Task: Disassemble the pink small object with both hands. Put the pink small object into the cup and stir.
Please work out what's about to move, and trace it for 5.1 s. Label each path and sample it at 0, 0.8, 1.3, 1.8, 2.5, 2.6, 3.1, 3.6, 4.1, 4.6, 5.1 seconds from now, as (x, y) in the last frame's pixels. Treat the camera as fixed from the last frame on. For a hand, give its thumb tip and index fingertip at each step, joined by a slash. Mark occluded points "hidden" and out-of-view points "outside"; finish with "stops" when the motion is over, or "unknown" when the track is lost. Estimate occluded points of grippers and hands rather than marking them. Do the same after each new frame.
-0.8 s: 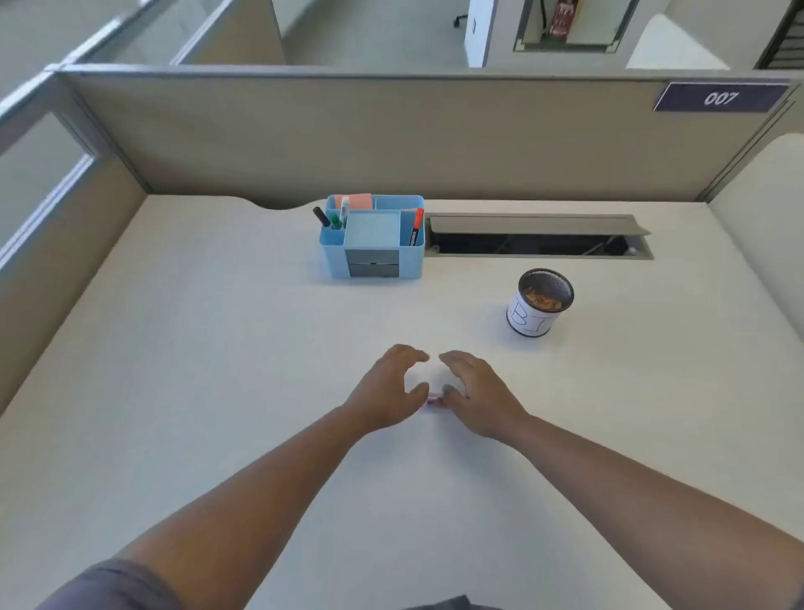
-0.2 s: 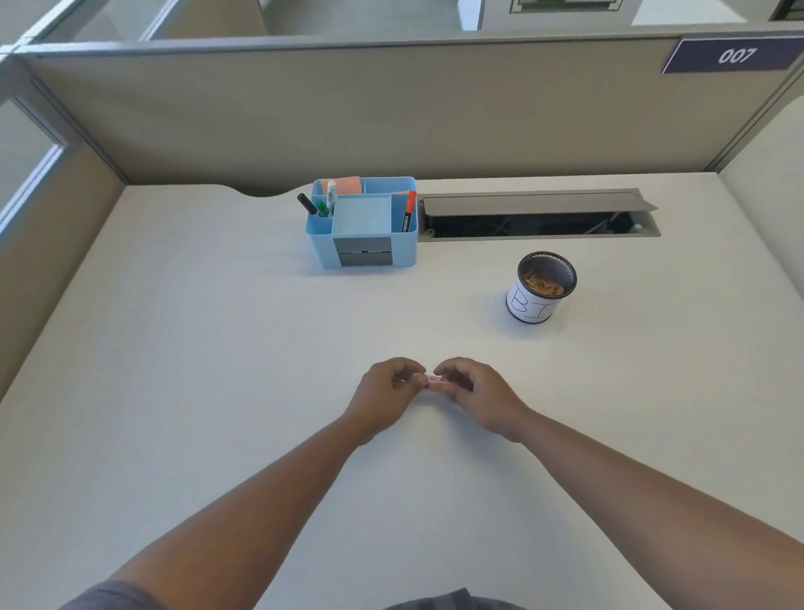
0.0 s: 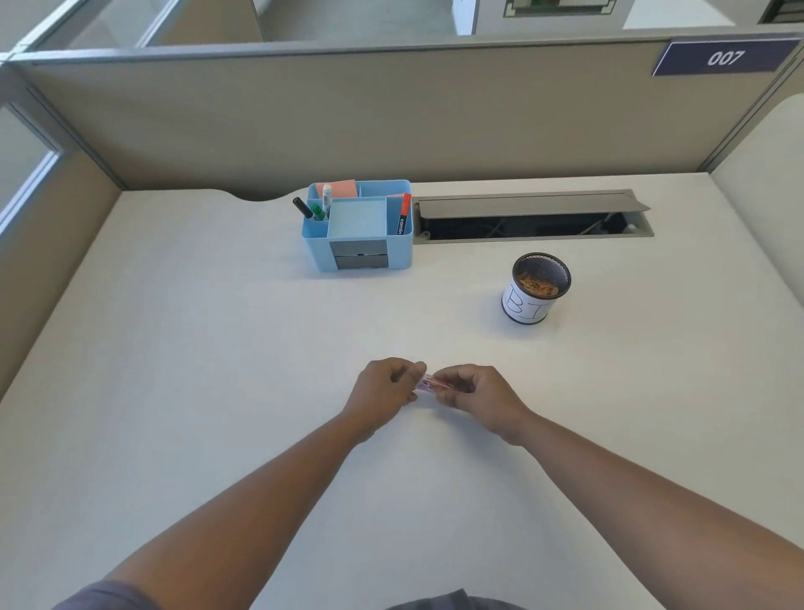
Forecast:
small translucent pink tube: (435, 385) (438, 382) (440, 383) (439, 377) (483, 339) (515, 315) (562, 277) (563, 275) (558, 267) (559, 255) (569, 273)
small pale pink cap: (420, 382) (421, 376) (423, 376) (417, 362) (421, 356) (419, 355) (427, 343) (428, 344) (427, 343) (427, 344) (426, 351)
left hand: (422, 367)/(423, 380) (423, 388)/(423, 374) (422, 379)/(425, 367) (419, 369)/(422, 357) (423, 360)/(421, 354) (423, 359)/(421, 353) (429, 343)/(428, 342) (426, 342)/(427, 341) (427, 343)/(427, 341) (426, 344)/(427, 342) (426, 353)/(426, 351)
right hand: (439, 398)/(434, 382) (441, 397)/(437, 383) (443, 397)/(437, 381) (444, 397)/(442, 381) (487, 353)/(488, 343) (513, 329)/(514, 322) (565, 289)/(571, 274) (564, 285)/(570, 270) (562, 264)/(565, 256) (563, 256)/(571, 231) (578, 277)/(593, 270)

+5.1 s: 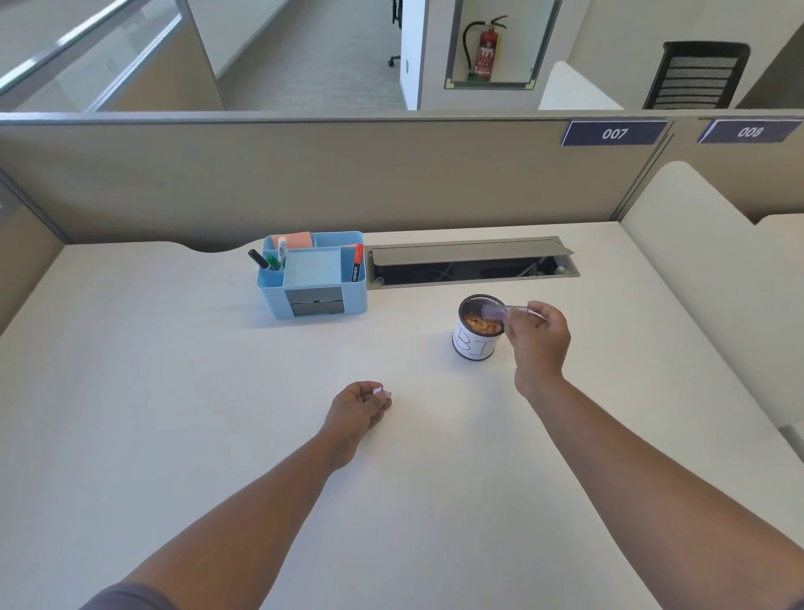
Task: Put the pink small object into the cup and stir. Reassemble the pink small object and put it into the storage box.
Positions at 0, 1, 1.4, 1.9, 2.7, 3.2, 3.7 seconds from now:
small translucent pink tube: (505, 312) (388, 392) (386, 388) (387, 389) (373, 399) (349, 314) (318, 266)
small pale pink cap: (382, 392) (363, 391) (362, 389) (363, 389) (355, 383) (331, 305) (296, 265)
left hand: (382, 394)/(382, 392) (363, 399)/(362, 385) (361, 394)/(362, 381) (363, 395)/(365, 380) (356, 387)/(362, 379) (330, 389)/(334, 365) (333, 364)/(337, 347)
right hand: (514, 315)/(525, 308) (406, 398)/(405, 383) (404, 387)/(401, 385) (403, 369)/(403, 398) (381, 400)/(380, 400) (358, 318)/(360, 315) (332, 270)/(328, 266)

